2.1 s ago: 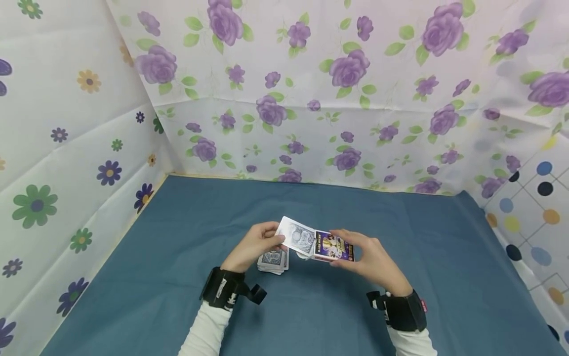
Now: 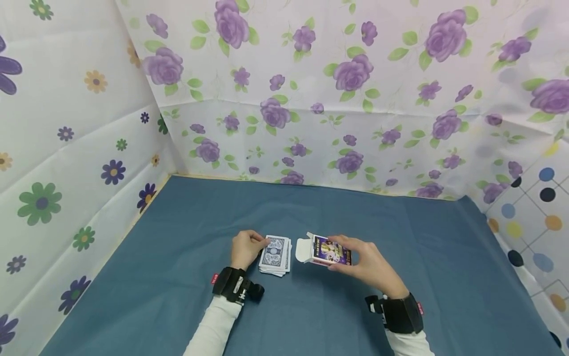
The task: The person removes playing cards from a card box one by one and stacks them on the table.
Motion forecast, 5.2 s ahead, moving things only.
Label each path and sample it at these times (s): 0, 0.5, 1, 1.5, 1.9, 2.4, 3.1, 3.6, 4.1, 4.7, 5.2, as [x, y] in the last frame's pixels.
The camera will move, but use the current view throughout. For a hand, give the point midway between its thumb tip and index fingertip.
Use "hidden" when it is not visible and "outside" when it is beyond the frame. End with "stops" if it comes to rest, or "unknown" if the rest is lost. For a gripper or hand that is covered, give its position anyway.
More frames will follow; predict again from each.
blue-backed playing card: hidden hidden hidden [306, 245] [306, 243] [292, 237] [265, 237] [268, 249] [270, 250] stops
left hand: [264, 239] [300, 243] [305, 255] [302, 250] [296, 244] [273, 230] [252, 223] [258, 229] [258, 231] [261, 234] [265, 227]

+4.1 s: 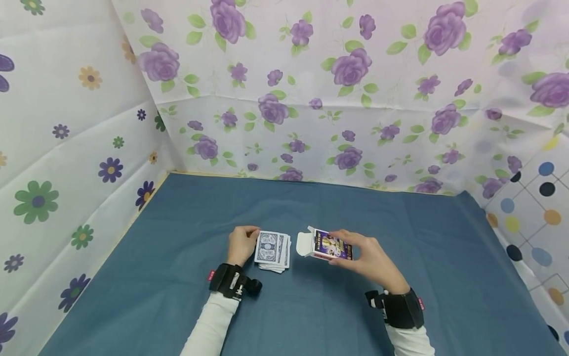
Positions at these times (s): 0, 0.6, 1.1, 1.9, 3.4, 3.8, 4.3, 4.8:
blue-backed playing card: hidden hidden hidden hidden [295, 230] [285, 226] [265, 232] [264, 240]
left hand: [257, 228] [260, 231] [264, 224] [301, 251] [279, 221] [270, 218] [256, 218] [254, 226]

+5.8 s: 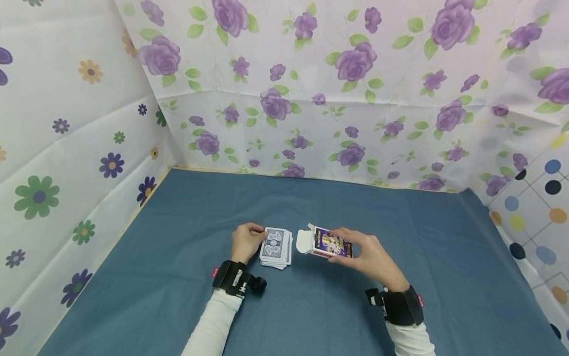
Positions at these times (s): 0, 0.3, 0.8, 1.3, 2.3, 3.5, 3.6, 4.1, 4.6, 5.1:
blue-backed playing card: hidden hidden hidden hidden hidden [312, 239] [311, 238] [307, 234] [295, 225] [272, 228]
left hand: [263, 231] [264, 232] [266, 232] [271, 221] [305, 251] [304, 239] [302, 238] [290, 229] [275, 218] [261, 212]

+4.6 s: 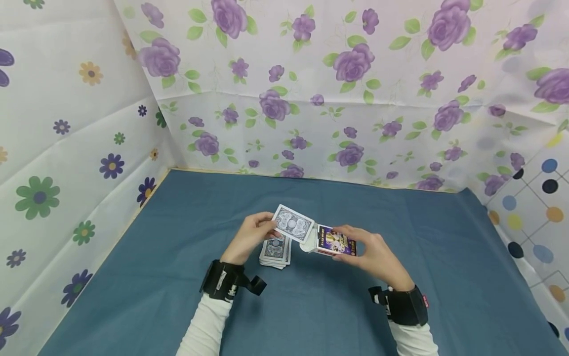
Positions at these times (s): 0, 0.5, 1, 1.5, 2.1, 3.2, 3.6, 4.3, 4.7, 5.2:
blue-backed playing card: [293, 223] [270, 227] [267, 239] [272, 241] stops
blue-backed playing card: hidden hidden hidden hidden hidden hidden [307, 236] [298, 233] [282, 228] [265, 237]
left hand: [275, 218] [261, 212] [262, 223] [264, 228] [264, 231] [305, 250] [305, 246] [286, 229] [269, 217] [261, 223]

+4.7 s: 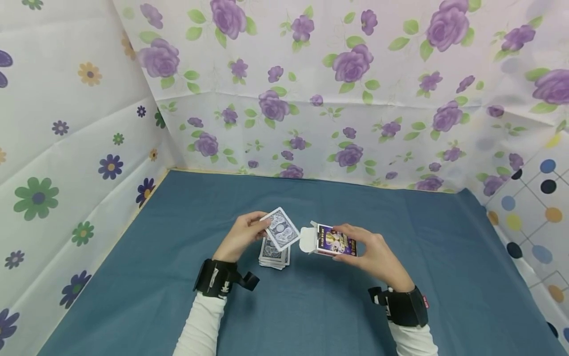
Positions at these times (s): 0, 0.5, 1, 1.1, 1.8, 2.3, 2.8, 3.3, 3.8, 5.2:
blue-backed playing card: [281, 228] [263, 237] [269, 238] stops
blue-backed playing card: hidden hidden hidden hidden hidden hidden hidden [305, 240] [301, 239] [294, 231]
left hand: [269, 218] [260, 223] [261, 224] [262, 225] [264, 230] [265, 227] [302, 243] [302, 249] [297, 238] [276, 221]

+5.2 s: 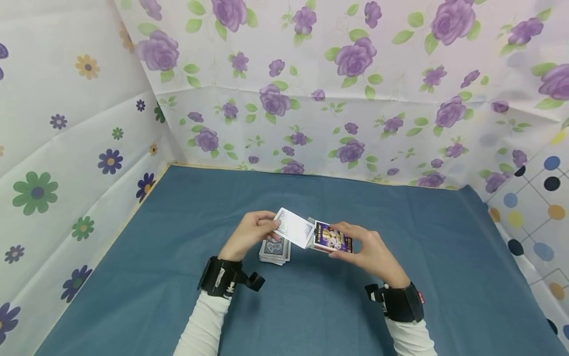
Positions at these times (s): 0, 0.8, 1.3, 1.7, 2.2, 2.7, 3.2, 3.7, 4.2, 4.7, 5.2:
blue-backed playing card: [294, 227] [270, 234] [270, 240] [271, 237] [272, 239] [272, 241] stops
blue-backed playing card: hidden hidden hidden hidden hidden hidden [306, 233] [302, 233] [297, 231] [283, 223] [267, 232]
left hand: [276, 218] [260, 217] [263, 222] [262, 222] [264, 221] [299, 233] [302, 243] [293, 236] [282, 230] [268, 220] [259, 220]

